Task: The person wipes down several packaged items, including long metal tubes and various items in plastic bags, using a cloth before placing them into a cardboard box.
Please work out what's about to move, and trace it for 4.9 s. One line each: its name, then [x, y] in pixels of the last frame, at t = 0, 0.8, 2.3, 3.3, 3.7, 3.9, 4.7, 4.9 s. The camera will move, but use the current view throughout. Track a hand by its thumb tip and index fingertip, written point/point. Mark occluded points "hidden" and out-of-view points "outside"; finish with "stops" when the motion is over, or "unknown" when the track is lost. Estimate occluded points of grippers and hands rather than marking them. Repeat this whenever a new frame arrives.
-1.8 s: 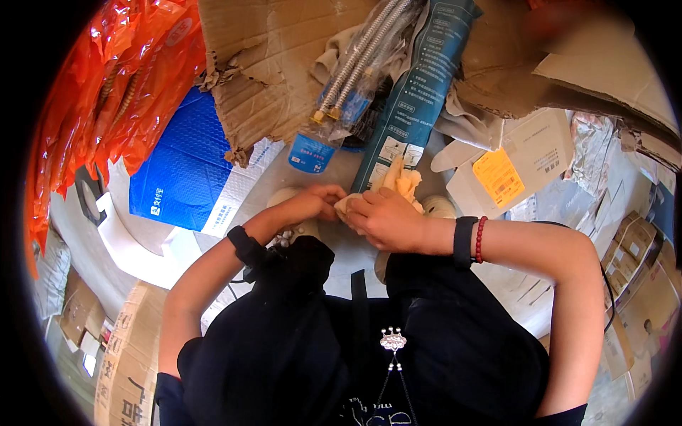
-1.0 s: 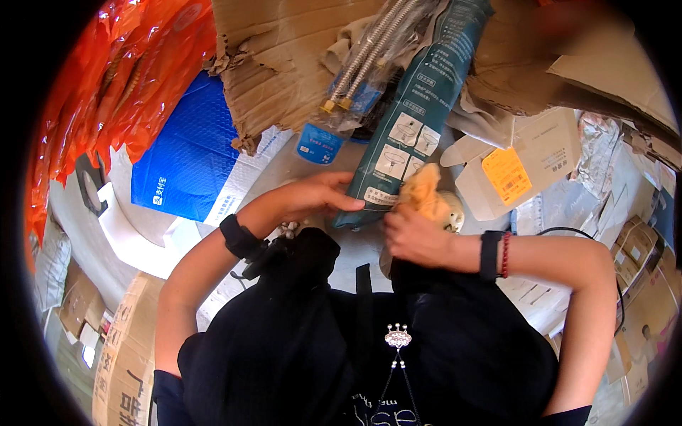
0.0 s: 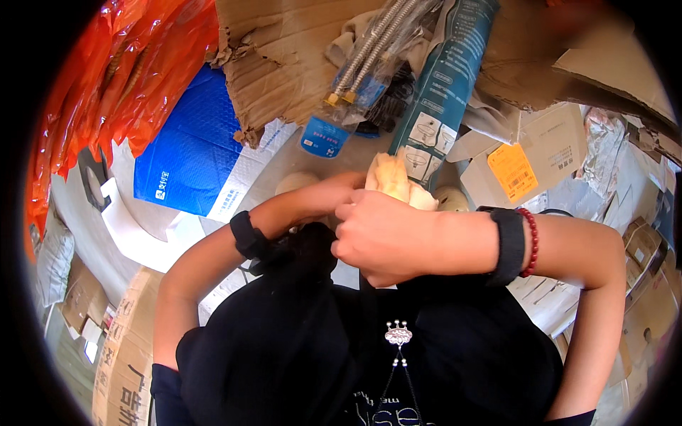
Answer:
long teal plastic package: [443, 91] [436, 80] [414, 68] [412, 62] [399, 79] [378, 85] [369, 99] [364, 99]
pale yellow cloth: [394, 185] [414, 179] [432, 206] [411, 228] [492, 90] [478, 58] [469, 38] [445, 58]
left hand: [384, 197]/[394, 192] [379, 169]/[382, 177] [355, 127]/[371, 139] [322, 121]/[351, 134] [296, 155]/[334, 161] [274, 160]/[322, 163] [262, 167]/[312, 162] [258, 170]/[307, 163]
right hand: [374, 258]/[368, 248] [376, 268]/[375, 254] [455, 217]/[443, 195] [438, 225]/[412, 232] [516, 100]/[504, 49] [509, 36]/[500, 9] [472, 25]/[484, 3] [444, 60]/[458, 32]

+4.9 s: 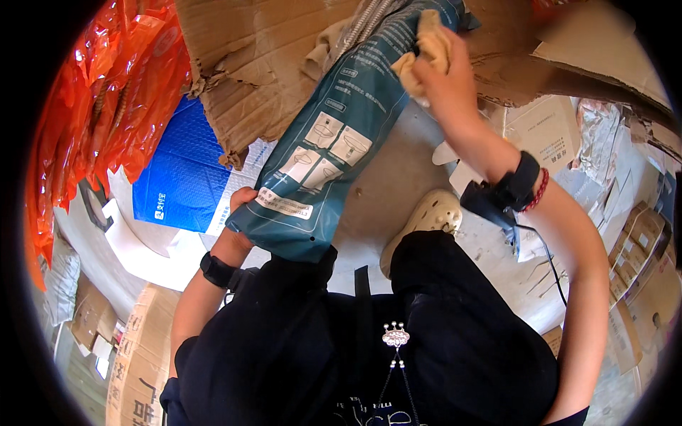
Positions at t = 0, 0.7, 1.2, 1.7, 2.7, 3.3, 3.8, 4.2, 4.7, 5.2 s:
long teal plastic package: [345, 109] [338, 104] [341, 107] [351, 104] [358, 107] [365, 105] [378, 111] [383, 116] [370, 107] [365, 103]
pale yellow cloth: [422, 60] [350, 145] [373, 160] [405, 162] [391, 169] [425, 177] [423, 182] [429, 176] [407, 181] [400, 176]
left hand: [247, 188]/[295, 177] [247, 186]/[294, 173] [247, 185]/[292, 177] [253, 186]/[302, 179] [266, 188]/[308, 185] [262, 192]/[304, 196] [276, 200]/[315, 199] [258, 182]/[249, 187] [366, 166]/[331, 98] [365, 148]/[337, 94]
right hand: [421, 62]/[434, 31] [359, 180]/[348, 132] [378, 190]/[343, 179] [413, 182]/[389, 166] [388, 186]/[381, 168] [414, 150]/[402, 150] [409, 146]/[396, 140] [413, 146]/[405, 142] [388, 160]/[390, 159] [378, 155]/[379, 153]

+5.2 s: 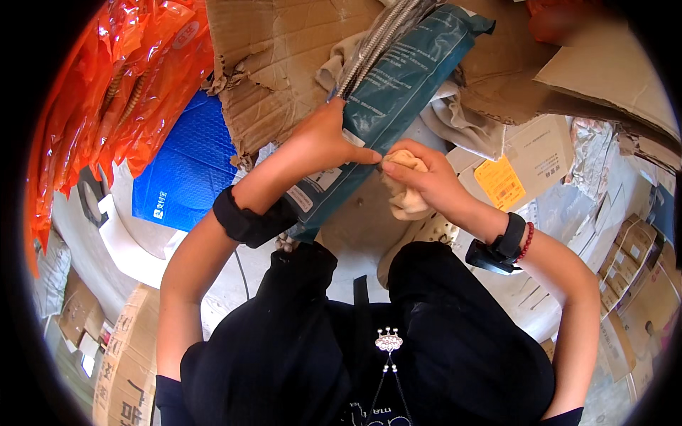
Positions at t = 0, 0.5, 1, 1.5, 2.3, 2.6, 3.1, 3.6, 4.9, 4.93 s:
long teal plastic package: [375, 115] [377, 117] [376, 121] [372, 124] [362, 162] [364, 163] [361, 157] [368, 162] [352, 165] [351, 166]
pale yellow cloth: [406, 186] [409, 186] [404, 195] [404, 193] [392, 121] [393, 105] [413, 86] [404, 103] [394, 100] [395, 100]
left hand: [373, 159]/[346, 105] [374, 170]/[349, 114] [371, 170]/[351, 120] [363, 175]/[349, 139] [327, 193]/[327, 176] [329, 182]/[329, 176] [327, 182]/[358, 148] [335, 192]/[363, 156] [318, 194]/[347, 165] [318, 194]/[347, 166]
right hand: [386, 166]/[386, 164] [391, 162]/[388, 159] [399, 158]/[381, 150] [398, 160]/[385, 157] [359, 160]/[352, 140] [377, 129]/[375, 118] [420, 89]/[405, 76] [385, 103]/[383, 96] [392, 105]/[386, 89] [393, 105]/[388, 88]

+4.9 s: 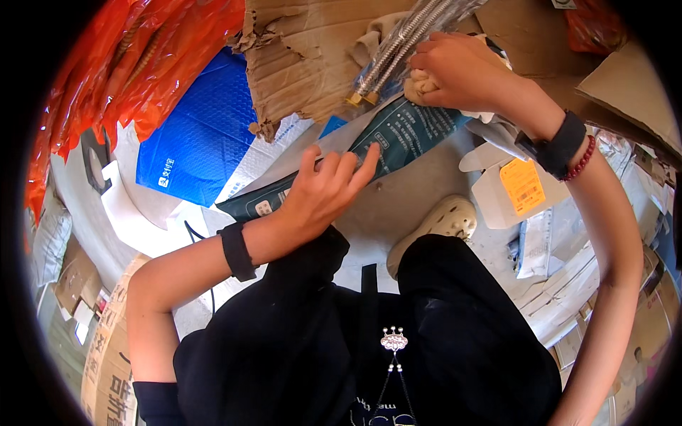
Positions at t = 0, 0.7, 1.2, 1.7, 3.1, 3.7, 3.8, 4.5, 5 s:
long teal plastic package: [378, 147] [381, 155] [373, 154] [374, 159] [382, 148] [379, 140] [379, 139] [394, 131] [394, 131]
pale yellow cloth: [430, 85] [440, 108] [440, 92] [452, 109] [480, 56] [549, 68] [502, 88] [449, 120] [454, 140]
left hand: [339, 173]/[375, 146] [387, 140]/[383, 126] [379, 124]/[377, 120] [373, 127]/[379, 122] [379, 122]/[373, 112] [368, 114]/[368, 97] [374, 115]/[371, 87] [418, 135]/[435, 111] [410, 134]/[436, 84]
right hand: [428, 90]/[425, 72] [445, 113]/[440, 93] [442, 108]/[423, 85] [406, 144]/[395, 130] [477, 40]/[480, 32] [495, 37]/[499, 38] [488, 38]/[491, 38] [466, 113]/[475, 69] [456, 148]/[459, 124]

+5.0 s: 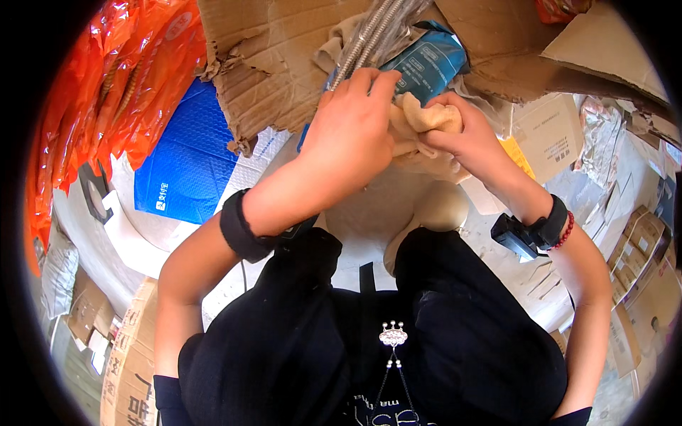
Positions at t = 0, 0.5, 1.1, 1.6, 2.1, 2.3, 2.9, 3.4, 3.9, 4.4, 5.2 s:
long teal plastic package: [396, 81] [346, 132] [343, 129] [359, 142] [348, 149] [344, 151] [337, 175] [340, 167] [341, 162] [338, 172] [333, 174]
pale yellow cloth: [424, 130] [436, 144] [433, 146] [431, 148] [498, 141] [505, 141] [410, 142] [432, 107] [439, 94] [437, 114] [483, 107]
left hand: [378, 131]/[394, 78] [389, 116]/[398, 76] [384, 116]/[383, 62] [393, 135]/[362, 74] [341, 189]/[337, 118] [334, 195]/[332, 121] [354, 198]/[358, 132] [335, 202]/[331, 144] [339, 198]/[335, 135] [334, 217]/[334, 152] [343, 206]/[332, 145]
right hand: [426, 137]/[428, 113] [432, 137]/[439, 119] [430, 141]/[434, 125] [450, 165]/[450, 135] [517, 151]/[521, 130] [534, 151]/[538, 129] [389, 178]/[379, 158] [434, 124]/[427, 101] [423, 90]/[426, 56] [437, 119]/[421, 82] [500, 95]/[463, 64]

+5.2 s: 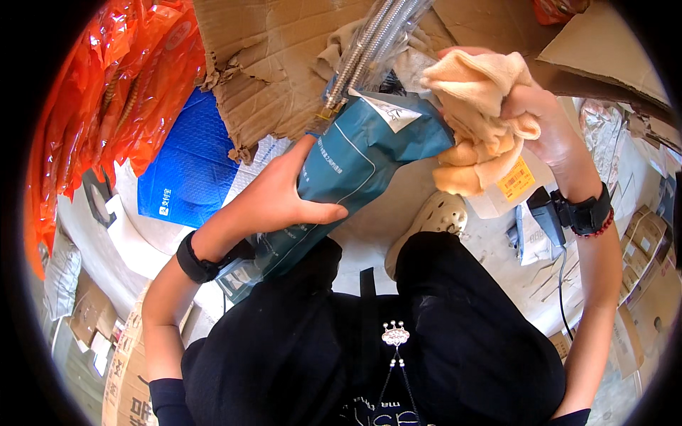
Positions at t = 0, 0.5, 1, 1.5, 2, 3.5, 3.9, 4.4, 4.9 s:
long teal plastic package: [332, 181] [337, 193] [327, 189] [323, 199] [311, 185] [321, 187] [323, 195] [321, 193] [317, 190]
pale yellow cloth: [480, 113] [403, 115] [443, 154] [388, 105] [421, 149] [395, 139] [393, 154] [398, 152] [449, 107]
left hand: [342, 212]/[331, 152] [349, 222]/[333, 159] [340, 225]/[317, 155] [336, 227]/[313, 163] [327, 208]/[301, 153] [338, 208]/[328, 150] [336, 218]/[334, 162] [334, 217]/[334, 162] [331, 213]/[328, 156]
right hand: [496, 101]/[459, 70] [400, 104]/[382, 117] [419, 130]/[406, 126] [382, 107]/[364, 100] [411, 157]/[410, 142] [392, 165]/[373, 147] [402, 168]/[381, 167] [419, 194]/[409, 193] [455, 138]/[436, 113]

